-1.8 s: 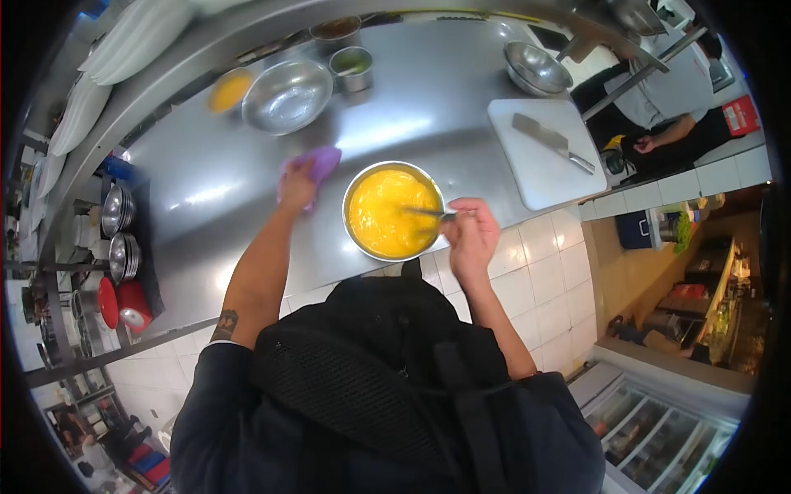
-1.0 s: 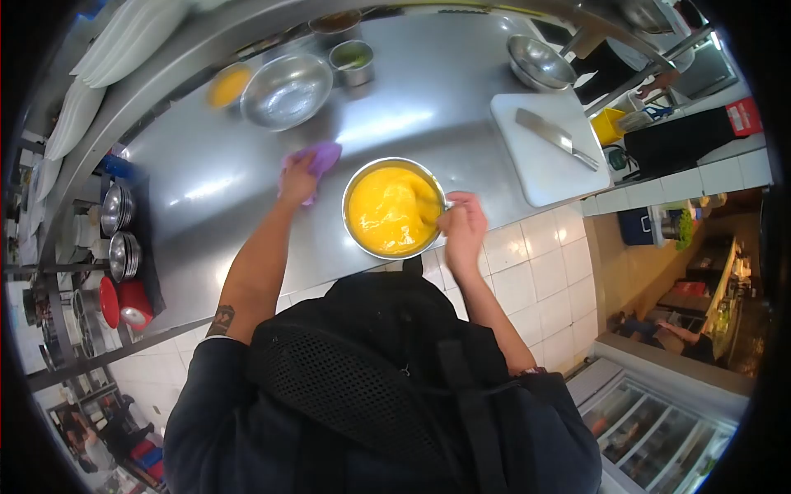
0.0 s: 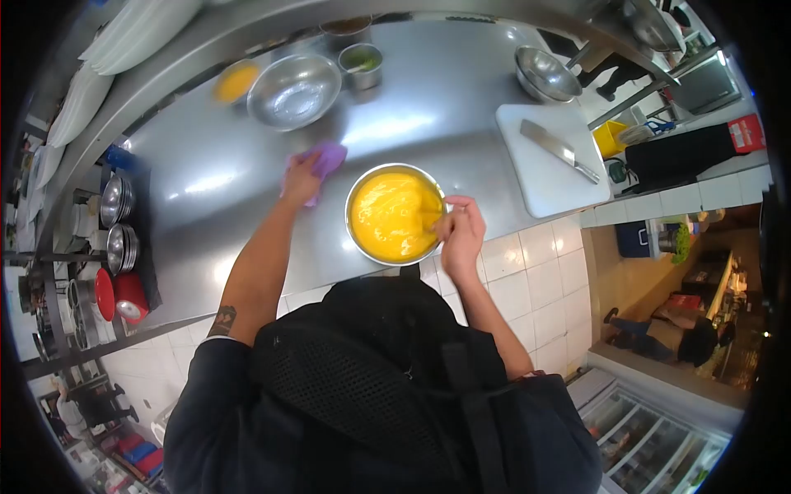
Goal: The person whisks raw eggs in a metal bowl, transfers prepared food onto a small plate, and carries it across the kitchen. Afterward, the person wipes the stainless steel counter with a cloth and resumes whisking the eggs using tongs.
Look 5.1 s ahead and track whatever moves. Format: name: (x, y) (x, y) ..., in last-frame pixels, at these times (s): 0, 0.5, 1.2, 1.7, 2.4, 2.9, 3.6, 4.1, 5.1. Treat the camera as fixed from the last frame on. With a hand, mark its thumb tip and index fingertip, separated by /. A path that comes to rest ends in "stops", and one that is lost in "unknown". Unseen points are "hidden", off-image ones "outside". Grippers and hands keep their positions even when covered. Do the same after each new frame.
metal tongs: (438, 219) (439, 217) (452, 200) (444, 206) (432, 223) (426, 223) (419, 219) (426, 226) (416, 217)
right hand: (459, 209)/(450, 201) (462, 200)/(452, 197) (491, 190)/(486, 182) (492, 192)/(481, 184) (458, 202)/(446, 194) (470, 198)/(457, 187) (447, 201)/(434, 195) (450, 208)/(440, 200) (442, 203)/(431, 202)

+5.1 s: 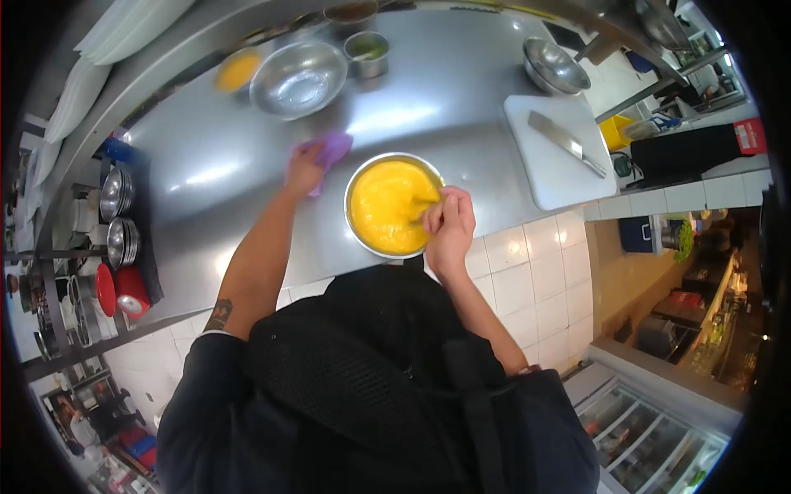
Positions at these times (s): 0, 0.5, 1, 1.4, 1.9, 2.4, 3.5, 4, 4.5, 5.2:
metal tongs: (426, 209) (426, 207) (429, 210) (448, 199) (444, 204) (440, 209) (434, 195) (453, 197) (457, 212) (441, 231)
right hand: (453, 195)/(441, 193) (451, 195)/(438, 192) (452, 199)/(438, 196) (499, 192)/(481, 185) (490, 193)/(473, 187) (493, 194)/(476, 190) (461, 188)/(446, 187) (495, 194)/(484, 188) (504, 204)/(494, 196) (472, 214)/(457, 211)

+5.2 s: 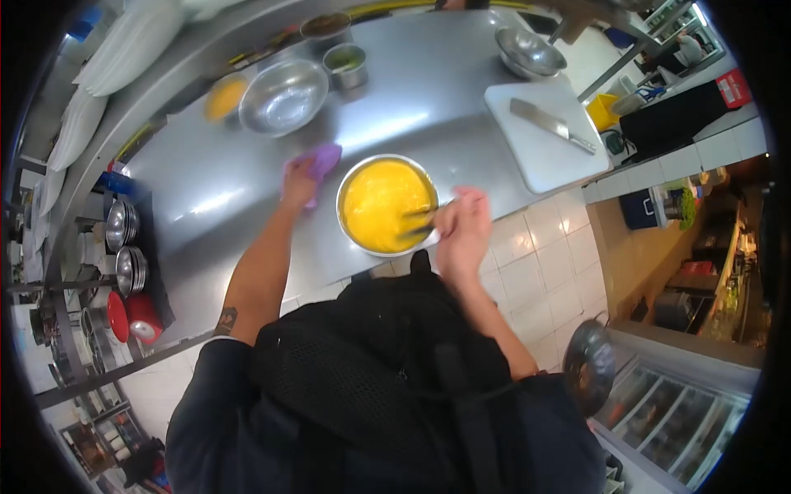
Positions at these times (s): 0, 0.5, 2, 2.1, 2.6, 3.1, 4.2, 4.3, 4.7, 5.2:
metal tongs: (429, 220) (426, 221) (400, 206) (417, 185) (406, 189) (401, 197) (418, 189) (405, 203) (416, 194) (415, 211)
right hand: (456, 199)/(442, 199) (466, 193)/(450, 191) (418, 175)/(405, 180) (465, 163)/(448, 162) (447, 160)/(430, 162) (434, 158)/(419, 161) (463, 164)/(445, 163) (423, 182)/(409, 186) (455, 172)/(438, 173) (463, 188)/(446, 189)

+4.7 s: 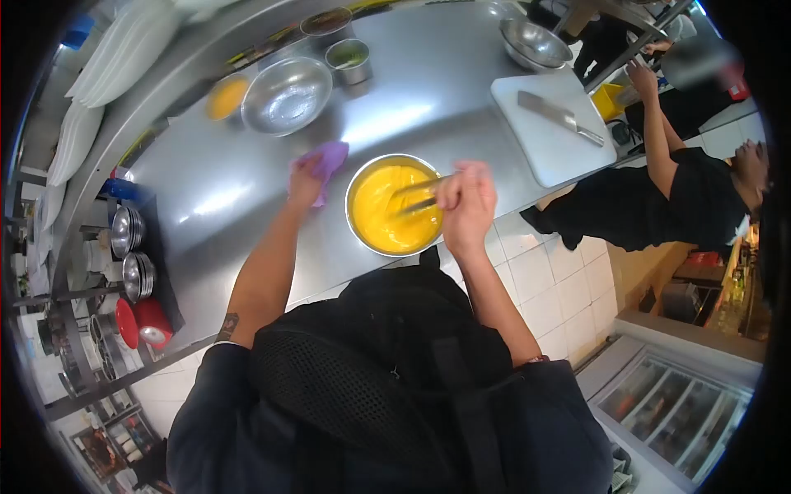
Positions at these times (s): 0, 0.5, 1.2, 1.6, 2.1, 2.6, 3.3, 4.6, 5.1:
metal tongs: (429, 194) (428, 212) (420, 234) (434, 227) (436, 217) (432, 206) (414, 204) (462, 233) (456, 230)
left hand: (322, 176)/(319, 159) (323, 178)/(320, 162) (322, 171)/(323, 151) (323, 177)/(324, 158) (323, 176)/(323, 157) (324, 177)/(324, 159) (322, 183)/(322, 165) (322, 181)/(321, 162) (352, 231)/(356, 239)
right hand: (468, 170)/(450, 172) (477, 188)/(460, 189) (459, 211)/(445, 211) (457, 211)/(445, 212) (477, 202)/(462, 201) (482, 194)/(461, 195) (459, 176)/(440, 181) (507, 243)/(507, 230) (468, 254)/(485, 242)

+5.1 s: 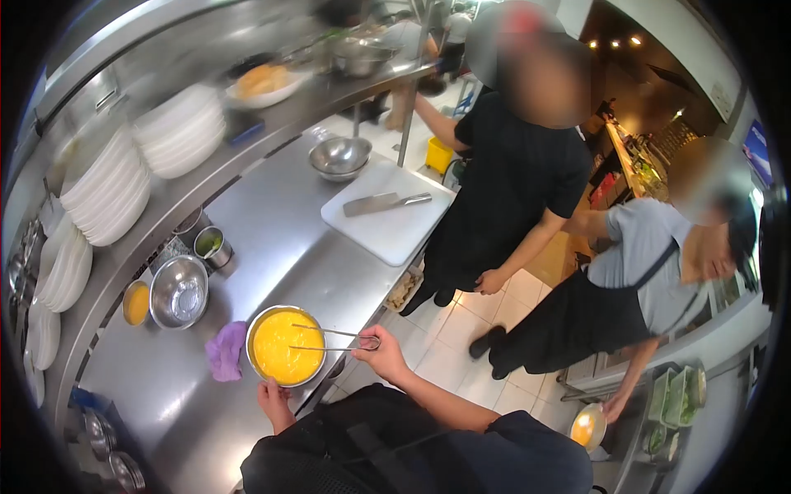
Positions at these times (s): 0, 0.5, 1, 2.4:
metal tongs: (332, 340) (314, 348) (306, 348) (301, 353)
right hand: (352, 351)/(360, 336) (345, 371)/(337, 344) (332, 371)/(329, 348) (328, 375)/(326, 351)

